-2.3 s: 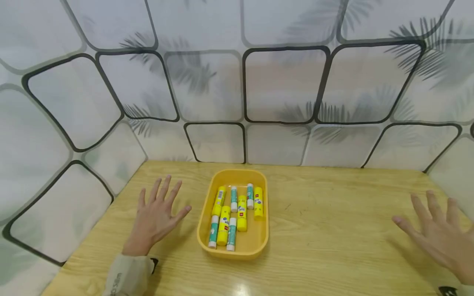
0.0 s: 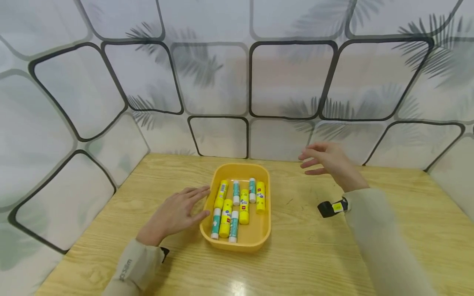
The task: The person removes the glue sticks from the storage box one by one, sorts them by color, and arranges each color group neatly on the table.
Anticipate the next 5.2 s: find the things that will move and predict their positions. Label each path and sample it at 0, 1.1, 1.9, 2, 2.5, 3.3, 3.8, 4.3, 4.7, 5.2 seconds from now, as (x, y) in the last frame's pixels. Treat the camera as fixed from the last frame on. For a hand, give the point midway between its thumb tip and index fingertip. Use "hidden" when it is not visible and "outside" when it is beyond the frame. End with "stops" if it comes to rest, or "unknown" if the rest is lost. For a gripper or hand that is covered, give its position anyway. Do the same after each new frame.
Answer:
teal and white glue stick: (236, 192) (236, 192) (236, 192) (236, 192) (236, 192) (229, 192) (228, 194) (229, 191) (236, 178) (248, 170)
right hand: (300, 152) (252, 156) (239, 166) (239, 169) (238, 167) (227, 178) (228, 188) (229, 184) (237, 171) (248, 162)

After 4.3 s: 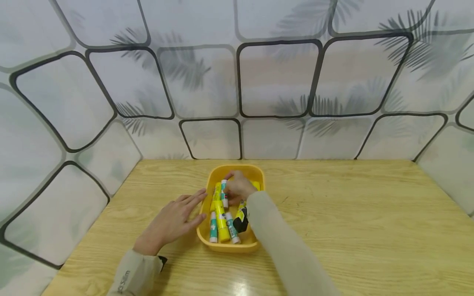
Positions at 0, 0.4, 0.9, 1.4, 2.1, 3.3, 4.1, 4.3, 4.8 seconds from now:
teal and white glue stick: (224, 193) (231, 180) (242, 171) (257, 173) (276, 178) (295, 190) stops
right hand: (224, 186) (231, 172) (242, 163) (257, 164) (276, 170) (295, 182) stops

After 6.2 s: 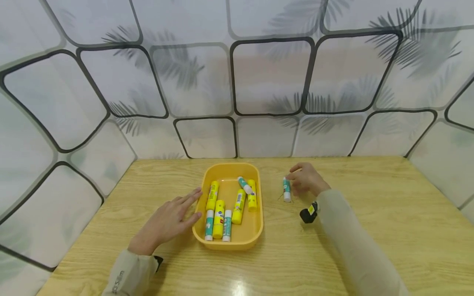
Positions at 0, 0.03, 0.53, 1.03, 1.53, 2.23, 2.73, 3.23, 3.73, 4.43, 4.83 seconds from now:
teal and white glue stick: (244, 185) (244, 185) (244, 185) (244, 185) (244, 185) (244, 185) (244, 185) (240, 190) (233, 192) (233, 184) (241, 173)
right hand: (287, 174) (287, 173) (281, 165) (268, 156) (254, 154) (242, 165) (238, 170) (233, 176) (231, 188) (231, 178) (239, 167)

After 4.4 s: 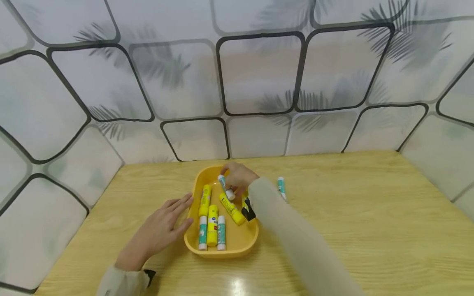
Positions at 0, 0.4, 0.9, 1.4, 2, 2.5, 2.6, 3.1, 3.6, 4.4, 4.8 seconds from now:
teal and white glue stick: (226, 187) (234, 175) (251, 172) (266, 173) (280, 177) (289, 180) (290, 183) (291, 188) (290, 190) stops
right hand: (224, 181) (231, 170) (248, 165) (265, 167) (278, 169) (288, 173) (289, 175) (290, 181) (288, 185) (282, 162) (266, 158)

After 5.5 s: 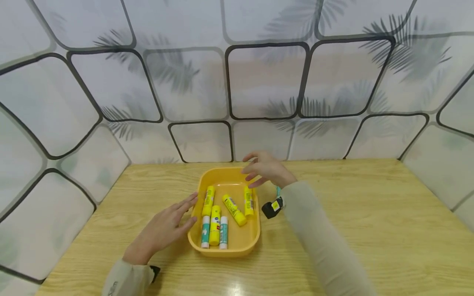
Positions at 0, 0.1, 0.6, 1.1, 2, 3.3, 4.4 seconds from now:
yellow glue stick: (209, 201) (209, 201) (209, 201) (209, 201) (209, 201) (206, 200) (232, 178)
right hand: (242, 166) (238, 168) (225, 176) (218, 184) (212, 186) (205, 191) (230, 170)

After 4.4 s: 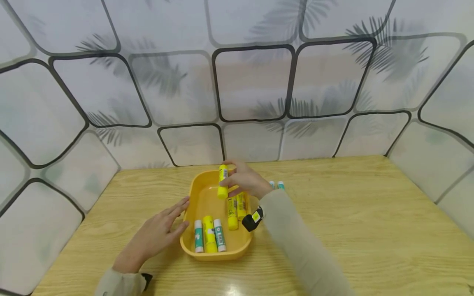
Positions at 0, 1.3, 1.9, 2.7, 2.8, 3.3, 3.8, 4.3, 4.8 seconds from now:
yellow glue stick: (223, 181) (263, 191) (275, 203) (289, 219) (290, 220) (285, 227) stops
right hand: (221, 173) (260, 182) (271, 193) (285, 209) (285, 210) (279, 218) (276, 220) (278, 197) (252, 180)

